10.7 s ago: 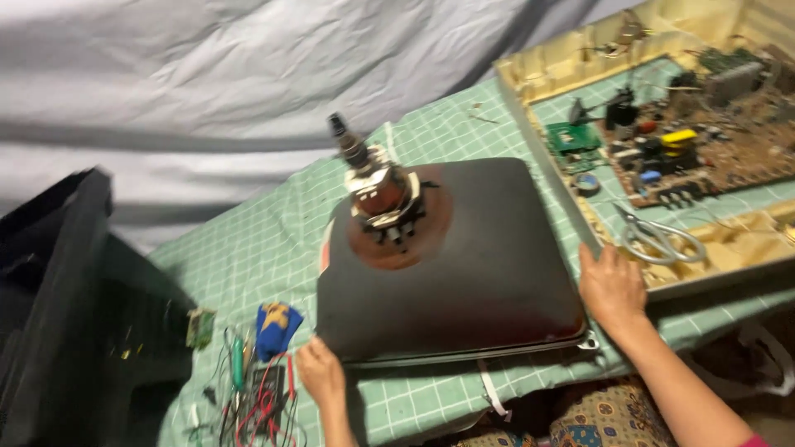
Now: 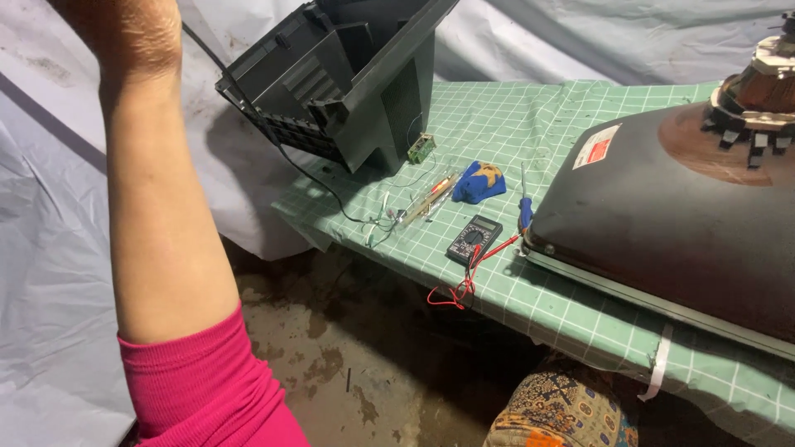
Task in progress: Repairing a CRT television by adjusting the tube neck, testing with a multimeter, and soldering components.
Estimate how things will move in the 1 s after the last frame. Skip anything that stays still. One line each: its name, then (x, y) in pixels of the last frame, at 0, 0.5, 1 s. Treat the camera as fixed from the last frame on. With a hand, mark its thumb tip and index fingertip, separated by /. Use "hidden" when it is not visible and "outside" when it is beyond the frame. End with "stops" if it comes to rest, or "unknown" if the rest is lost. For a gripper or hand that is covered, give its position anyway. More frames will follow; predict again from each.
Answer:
left hand: (292, 37)/outside (355, 49)/outside (602, 326)/(612, 306)

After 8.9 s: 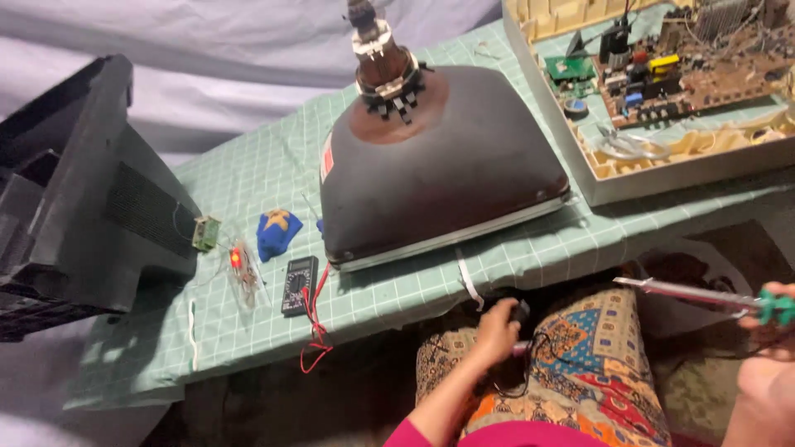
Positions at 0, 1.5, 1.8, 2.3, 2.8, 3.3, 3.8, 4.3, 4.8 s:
green-handled soldering iron: (764, 304) (541, 364) (500, 347) (493, 331) (606, 257) (528, 234) (420, 266) (427, 267) (420, 270)
left hand: (513, 324)/(514, 302) (497, 324)/(505, 315) (455, 333)/(450, 298) (502, 365)/(473, 297) (552, 358)/(562, 353) (477, 298)/(483, 284) (443, 286)/(445, 258) (442, 283)/(445, 255) (441, 285)/(435, 264)
right hand: outside/(775, 290) (552, 387)/(547, 372) (587, 343)/(561, 321) (533, 361)/(521, 344) (587, 327)/(557, 326) (514, 295)/(520, 314) (501, 326)/(492, 311) (504, 327)/(496, 310) (505, 326)/(502, 310)

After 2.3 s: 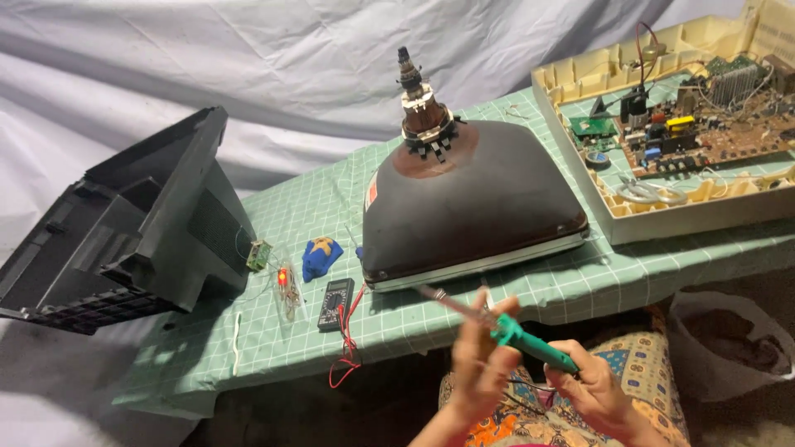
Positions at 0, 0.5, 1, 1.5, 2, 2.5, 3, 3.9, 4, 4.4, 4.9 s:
green-handled soldering iron: (512, 334) (612, 271) (548, 257) (450, 276) (456, 277) (450, 280) (502, 254) (499, 144) (513, 123) (515, 115) (508, 122)
left hand: (515, 349)/(493, 296) (570, 374)/(582, 375) (501, 315)/(508, 305) (469, 290)/(472, 271) (468, 290)/(472, 270) (467, 293)/(464, 278) (513, 280)/(514, 270) (441, 190)/(434, 184) (412, 180)/(404, 172) (393, 180)/(382, 175) (393, 181)/(382, 175)
right hand: (551, 371)/(540, 358) (596, 332)/(571, 335) (534, 311)/(540, 330) (521, 335)/(513, 323) (522, 333)/(515, 317) (523, 331)/(520, 316) (507, 269)/(504, 239) (474, 141)/(484, 127) (498, 112)/(500, 108) (519, 92)/(511, 100) (505, 106)/(500, 110)

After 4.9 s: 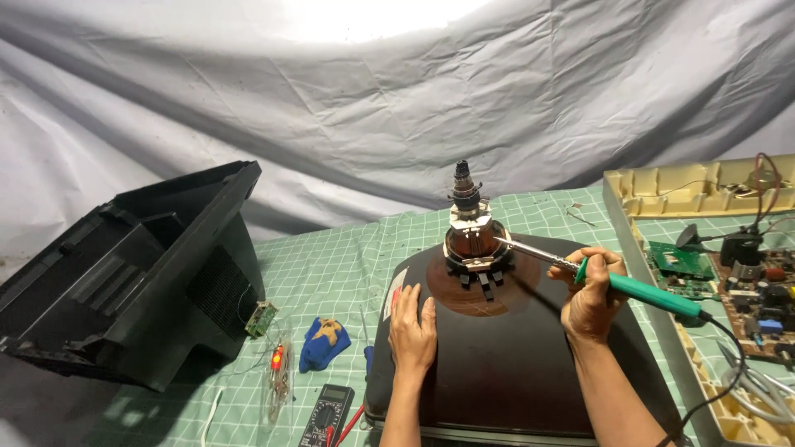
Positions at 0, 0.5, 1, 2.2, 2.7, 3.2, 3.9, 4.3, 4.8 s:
green-handled soldering iron: (596, 276) (590, 282) (588, 286) (574, 293) (572, 290) (569, 290) (556, 292) (582, 290) (583, 288)
right hand: (597, 257)/(586, 255) (587, 265)/(579, 262) (585, 269)/(574, 266) (570, 288)/(566, 277) (568, 283)/(564, 275) (562, 288)/(574, 278) (545, 299)/(564, 287) (594, 299)/(589, 283) (595, 288)/(587, 281)

